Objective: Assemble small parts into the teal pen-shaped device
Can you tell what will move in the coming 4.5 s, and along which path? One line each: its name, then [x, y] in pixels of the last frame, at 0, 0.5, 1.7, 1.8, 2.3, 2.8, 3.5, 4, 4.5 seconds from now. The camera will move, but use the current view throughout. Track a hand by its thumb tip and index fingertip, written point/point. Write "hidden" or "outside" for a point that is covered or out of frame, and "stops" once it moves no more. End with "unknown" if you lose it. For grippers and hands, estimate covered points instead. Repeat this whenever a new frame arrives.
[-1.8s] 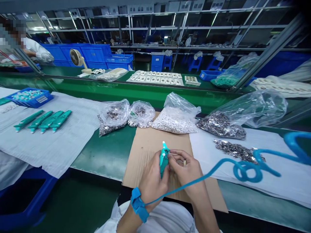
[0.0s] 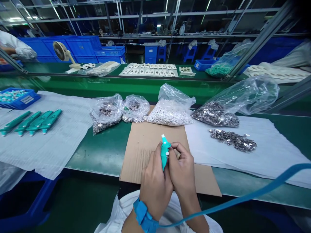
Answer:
teal pen-shaped device: [165, 152] [161, 151] [160, 153] [161, 153] [161, 153] [160, 153] [157, 153] [156, 156] [155, 155]
small white plastic part: [167, 153] [163, 153] [162, 156] [163, 157] [163, 157] [160, 157] [157, 156] [163, 154] [162, 152]
left hand: [168, 162]/[166, 142] [166, 159]/[163, 141] [161, 159]/[166, 153] [160, 159]/[165, 154] [162, 159]/[164, 153] [161, 159]/[164, 157] [160, 157]/[161, 153] [162, 156]/[162, 155] [162, 153]/[161, 151]
right hand: [166, 146]/[166, 151] [164, 146]/[164, 148] [163, 148]/[165, 154] [162, 149]/[165, 156] [162, 151]/[165, 156] [162, 152]/[165, 159] [161, 150]/[161, 157] [162, 155]/[159, 156] [161, 152]/[157, 153]

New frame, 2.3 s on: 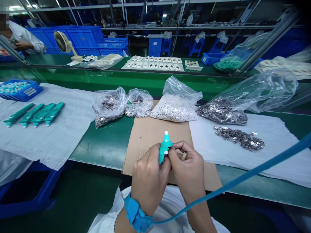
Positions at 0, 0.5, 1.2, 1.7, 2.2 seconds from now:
right hand: [166, 147]/[168, 152] [165, 147]/[168, 154] [164, 145]/[164, 153] [166, 150]/[162, 152] [165, 147]/[161, 148]

